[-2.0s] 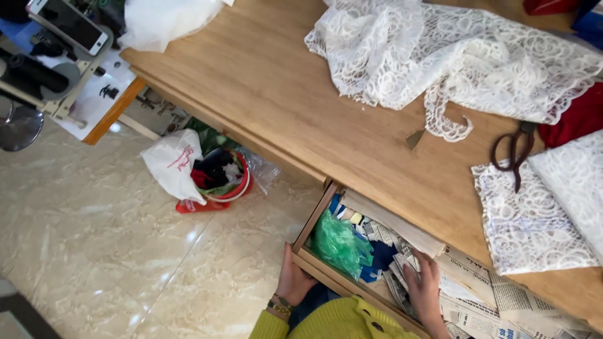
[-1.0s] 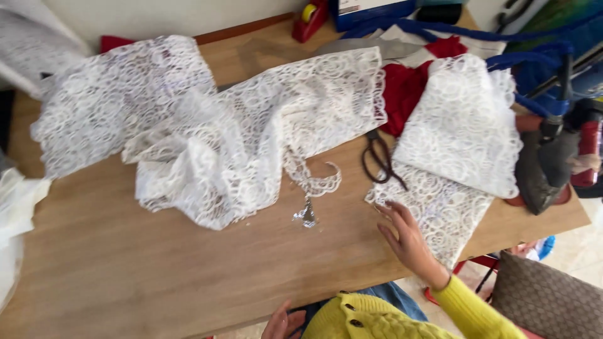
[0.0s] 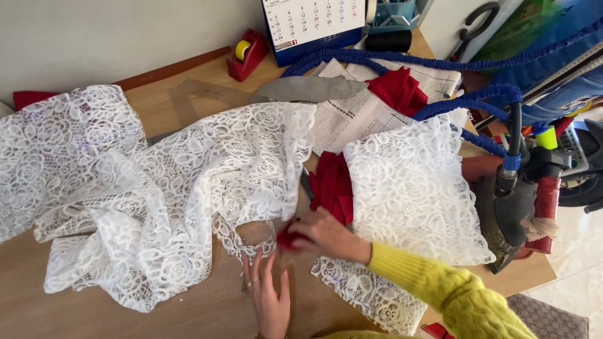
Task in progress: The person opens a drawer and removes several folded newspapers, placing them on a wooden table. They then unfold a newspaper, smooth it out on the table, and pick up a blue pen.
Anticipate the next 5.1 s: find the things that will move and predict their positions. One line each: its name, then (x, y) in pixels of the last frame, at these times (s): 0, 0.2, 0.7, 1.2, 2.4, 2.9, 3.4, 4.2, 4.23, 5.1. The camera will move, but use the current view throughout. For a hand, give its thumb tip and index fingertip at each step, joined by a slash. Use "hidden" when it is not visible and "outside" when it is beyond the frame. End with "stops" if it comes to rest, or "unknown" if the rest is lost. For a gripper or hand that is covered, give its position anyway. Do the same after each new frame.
large crumpled white lace fabric: (184, 202) (189, 199) (159, 215) (134, 231) (138, 217) (140, 223) (141, 224) (140, 235) stops
long red fabric piece: (325, 193) (321, 226) stops
small red fabric bundle with white scrap: (398, 90) (398, 90) (398, 90) (398, 90) (398, 90) (398, 90) (392, 97) (371, 108) (370, 108) (390, 103)
angular cut newspaper piece: (353, 118) (353, 118) (337, 118) (349, 167) (286, 70) (258, 70) (242, 97) stops
left hand: (285, 270)/(274, 253) (282, 230)/(267, 206) (216, 225)/(195, 214) (198, 237)/(176, 228) stops
right hand: (292, 244)/(294, 235) (297, 224)/(291, 210) (372, 104)/(379, 99) (346, 187)/(352, 194) (306, 36)/(313, 41) (299, 72)/(295, 46) (339, 133)/(340, 105) (371, 70)/(374, 80) (371, 71)/(375, 82) (375, 75)/(375, 88)

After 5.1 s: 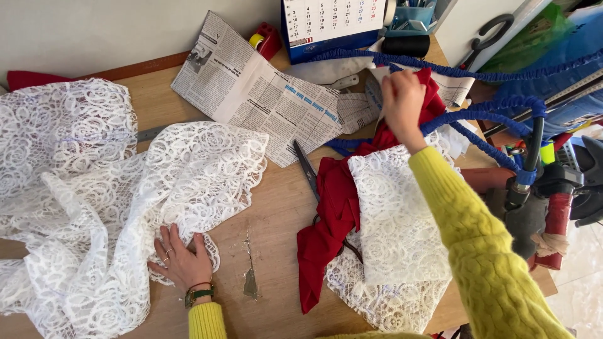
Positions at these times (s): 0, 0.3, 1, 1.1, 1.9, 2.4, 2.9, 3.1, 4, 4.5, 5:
large crumpled white lace fabric: (134, 226) (133, 226) (132, 228) (133, 229) (115, 237) stops
small red fabric bundle with white scrap: (415, 108) (399, 114) (399, 114) (399, 114) (377, 100) (447, 112) (425, 114) (403, 118) (386, 133) (369, 166) (315, 185)
rectangular folded newspaper sheet: (448, 87) (413, 79) (340, 100) (314, 116) (304, 115) (311, 112) (245, 111) (216, 166) outside outside outside
long newspaper strip: hidden hidden hidden hidden hidden (392, 88) (363, 89) (354, 103) (303, 186) (277, 223) (259, 223)
left hand: (195, 236)/(173, 226) (196, 235)/(174, 225) (196, 237)/(173, 227) (195, 237)/(173, 228) (252, 206)/(242, 196) (281, 140)/(278, 139) (220, 165)/(226, 185) (181, 231)/(192, 252) outside outside outside
right hand: (388, 78)/(387, 91) (408, 71)/(415, 88) (323, 148)/(327, 154) (317, 172)/(317, 177) (360, 111)/(354, 93) (478, 95)/(489, 83) (442, 95)/(448, 86) (412, 109)/(414, 98) (370, 153)/(363, 131) (341, 170)/(330, 153) (175, 312)/(154, 297)

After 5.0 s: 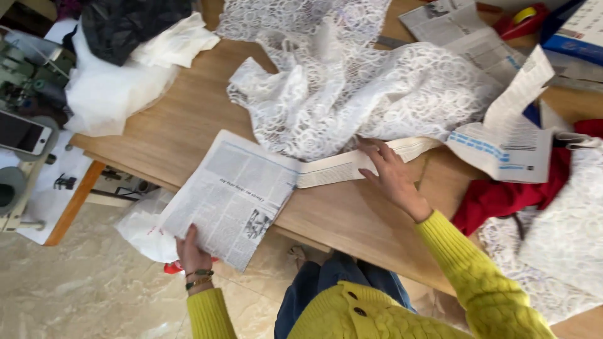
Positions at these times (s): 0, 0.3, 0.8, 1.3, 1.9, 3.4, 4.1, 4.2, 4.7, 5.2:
large crumpled white lace fabric: (358, 94) (358, 94) (358, 94) (358, 94) (358, 94) (358, 94) (358, 94) (358, 94) (358, 94) (372, 53)
rectangular folded newspaper sheet: (231, 198) (224, 188) (172, 178) (196, 114) (205, 121) (205, 121) (205, 121) (205, 121) (205, 121) (220, 119)
long newspaper strip: (481, 143) (450, 150) (448, 154) (457, 153) (491, 138) (201, 236) (187, 244) (188, 247) stops
left hand: (193, 225)/(184, 221) (182, 204)/(176, 201) (130, 202)/(127, 204) (223, 153)/(223, 151) (282, 186)/(291, 182) (189, 233)/(194, 244) (183, 242)/(173, 256) (185, 240)/(177, 253) (175, 201)/(167, 196) (249, 170)/(235, 153)
right hand: (364, 170)/(363, 147) (356, 162)/(360, 159) (388, 162)/(390, 157) (421, 178)/(426, 171) (512, 160)/(518, 162) (204, 223)/(199, 209) (212, 225)/(209, 209) (211, 224)/(208, 208) (268, 192)/(269, 176) (355, 106)/(362, 101)

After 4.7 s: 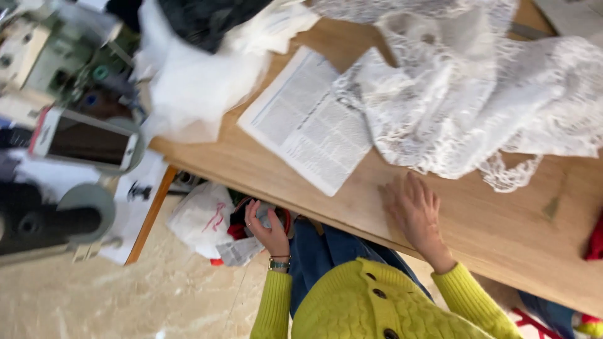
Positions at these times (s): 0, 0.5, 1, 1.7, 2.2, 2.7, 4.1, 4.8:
large crumpled white lace fabric: (471, 99) (510, 46) (513, 17) (531, 35) stops
rectangular folded newspaper sheet: (306, 121) (318, 117) (361, 157) (362, 150) (367, 145) (366, 147) stops
left hand: (270, 210)/(261, 204) (360, 177)/(344, 158) (361, 173)/(354, 167) (315, 152)/(292, 140) (313, 152)/(294, 137) (311, 152)/(294, 138) (308, 152)/(293, 142) (307, 149)/(297, 147)
right hand: (389, 204)/(390, 187) (467, 101)/(473, 95) (518, 68)/(511, 64) (435, 184)/(441, 167) (382, 198)/(383, 179) stops

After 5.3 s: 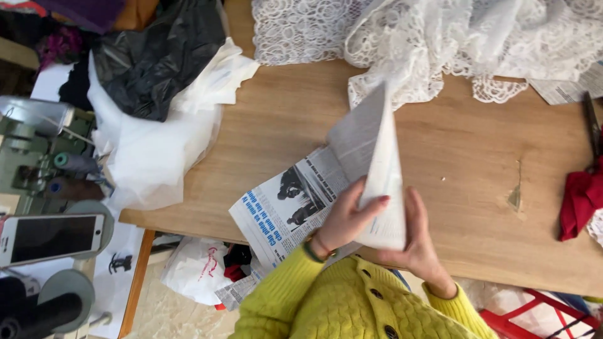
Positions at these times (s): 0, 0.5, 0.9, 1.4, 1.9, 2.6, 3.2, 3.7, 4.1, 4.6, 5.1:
rectangular folded newspaper sheet: (330, 188) (399, 187) (387, 183) (389, 180) (404, 178) (393, 173) (394, 170) (395, 176) (397, 171) (416, 161) (416, 161)
left hand: (385, 201)/(387, 184) (383, 234)/(386, 208) (405, 224)/(402, 196) (413, 227)/(415, 194) (428, 225)/(430, 192) (417, 224)/(424, 186) (418, 223)/(424, 184) (420, 222)/(425, 185) (418, 222)/(425, 184) (414, 219)/(428, 190) (497, 237)/(494, 209)
right hand: (382, 248)/(411, 191) (506, 214)/(527, 214) (470, 205)/(490, 193) (488, 206)/(511, 195) (530, 208)/(554, 195) (521, 198)/(533, 188) (522, 203)/(538, 191) (506, 227)/(521, 218) (512, 228)/(524, 220) outside outside

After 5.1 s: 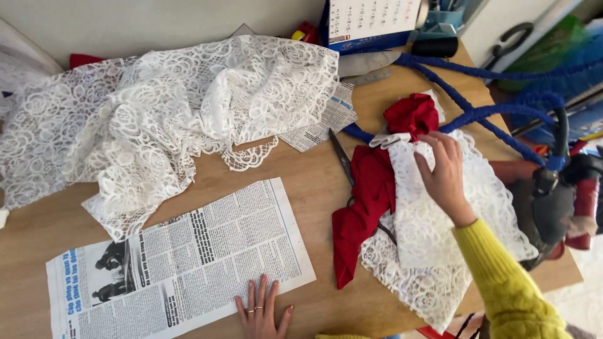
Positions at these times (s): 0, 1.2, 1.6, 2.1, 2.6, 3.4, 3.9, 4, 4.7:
large crumpled white lace fabric: (193, 118) (193, 118) (193, 118) (193, 118) (193, 118) (193, 118) (193, 118) (193, 118) (206, 118)
rectangular folded newspaper sheet: (179, 268) (179, 268) (179, 268) (179, 268) (179, 268) (183, 282) (182, 280) (183, 282) (185, 284)
blue pen: hidden hidden hidden hidden hidden (299, 178) (285, 258) (280, 272) (278, 290)
right hand: (416, 152)/(420, 138) (404, 92)/(405, 79) (443, 52)/(453, 34) (454, 10)/outside outside (282, 197)/(275, 188) (262, 267)/(257, 246) (256, 275)/(251, 252) (256, 286)/(254, 270)

